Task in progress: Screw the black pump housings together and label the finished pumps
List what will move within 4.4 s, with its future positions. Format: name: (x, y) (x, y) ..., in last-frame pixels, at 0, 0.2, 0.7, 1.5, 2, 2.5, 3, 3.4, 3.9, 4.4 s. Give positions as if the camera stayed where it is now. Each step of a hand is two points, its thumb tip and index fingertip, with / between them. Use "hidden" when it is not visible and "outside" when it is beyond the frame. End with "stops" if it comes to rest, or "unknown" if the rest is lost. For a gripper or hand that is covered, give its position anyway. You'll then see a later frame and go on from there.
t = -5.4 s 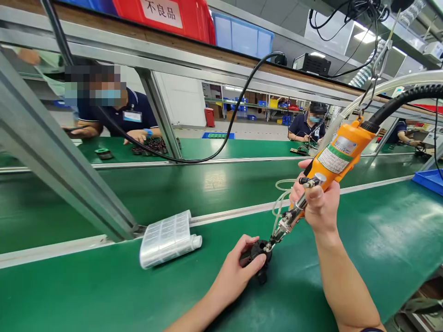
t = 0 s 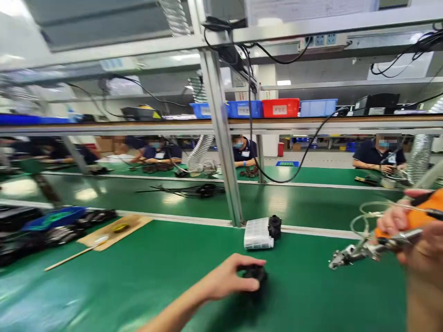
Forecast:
orange electric screwdriver: (408, 219) (406, 201) (379, 193) (347, 194) (417, 197) (374, 202) (347, 204) (332, 208) outside (434, 216)
black pump housing: (254, 279) (308, 266) (310, 258) (310, 258) (317, 267) (319, 276) (317, 273) (319, 277) (291, 226) (291, 226)
left hand: (257, 286)/(263, 265) (317, 268)/(315, 254) (323, 261)/(321, 254) (324, 261)/(322, 261) (329, 304)/(327, 262) (337, 316)/(332, 265) (340, 317)/(334, 254) (339, 315)/(333, 255) (301, 246)/(289, 226) (306, 246)/(311, 234)
right hand: (430, 212)/(409, 196) (371, 207)/(378, 192) (348, 200)/(358, 188) (320, 200)/(333, 197) (375, 203)/(388, 194) (343, 212)/(349, 195) (311, 216)/(329, 204) (302, 220)/(319, 206) outside outside/(441, 189)

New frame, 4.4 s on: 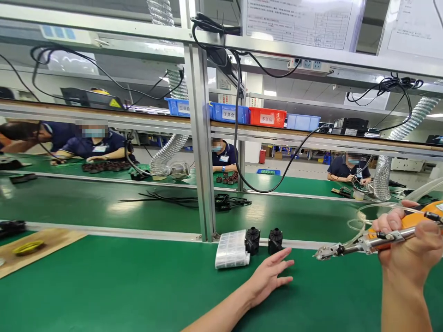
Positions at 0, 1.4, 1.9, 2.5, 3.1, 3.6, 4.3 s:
orange electric screwdriver: (401, 231) hidden hidden (365, 216) (345, 214) (335, 217) (384, 219)
black pump housing: hidden outside outside (300, 302) (300, 293) stops
left hand: (286, 264)/(291, 250) (217, 272)/(218, 271) (60, 288)/(7, 314) (307, 292)/(302, 283) (305, 296)/(301, 280) (304, 293)/(297, 280) (306, 322)/(306, 277)

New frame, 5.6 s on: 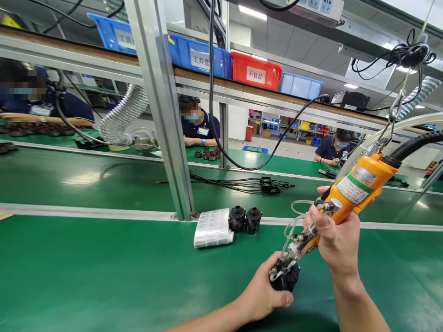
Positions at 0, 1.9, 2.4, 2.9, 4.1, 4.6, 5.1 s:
orange electric screwdriver: (344, 199) (424, 216) (430, 220) (437, 223) (330, 197) (371, 201) (346, 198)
black pump housing: (285, 277) (274, 223) stops
black pump housing: hidden hidden hidden (110, 295) (279, 268) (278, 268) (284, 272)
left hand: (298, 305)/(296, 262) (279, 268)/(280, 273) unknown
right hand: (311, 214)/(322, 191) (403, 210)/(404, 197) unknown

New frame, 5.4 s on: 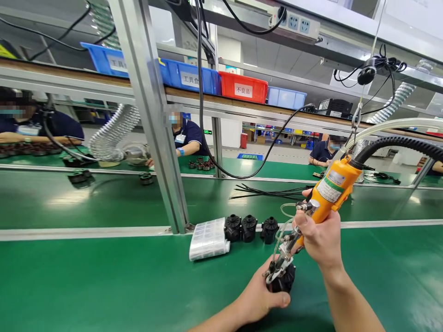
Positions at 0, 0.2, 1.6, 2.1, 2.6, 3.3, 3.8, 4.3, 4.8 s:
orange electric screwdriver: (323, 200) (304, 207) (317, 193) (372, 190) (363, 198) (340, 198) (341, 197) (334, 199) (314, 200)
black pump housing: (282, 279) (281, 277) (285, 229) stops
black pump housing: hidden hidden hidden hidden (184, 295) (275, 278) stops
left hand: (293, 303)/(292, 263) (293, 302)/(293, 264) (283, 278)/(283, 267) unknown
right hand: (292, 213)/(306, 194) (276, 220)/(292, 207) (296, 194)/(307, 187) (350, 191)/(352, 185) (339, 201)/(344, 192) (315, 209)/(321, 196) (317, 207)/(324, 193) (307, 209)/(316, 198) (291, 207)/(302, 201)

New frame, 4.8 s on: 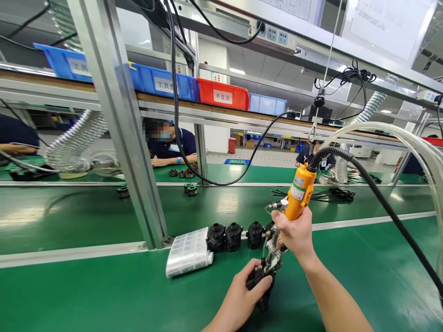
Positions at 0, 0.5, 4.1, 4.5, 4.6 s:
orange electric screwdriver: (295, 205) (351, 204) hidden (351, 212) (343, 204)
black pump housing: (261, 286) (269, 292) (280, 243) stops
black pump housing: hidden hidden hidden outside (247, 305)
left hand: (269, 277)/(268, 270) (275, 319)/(274, 272) outside outside/(218, 302) (251, 316)/(256, 289)
right hand: (272, 213)/(284, 206) (326, 214)/(334, 197) unknown

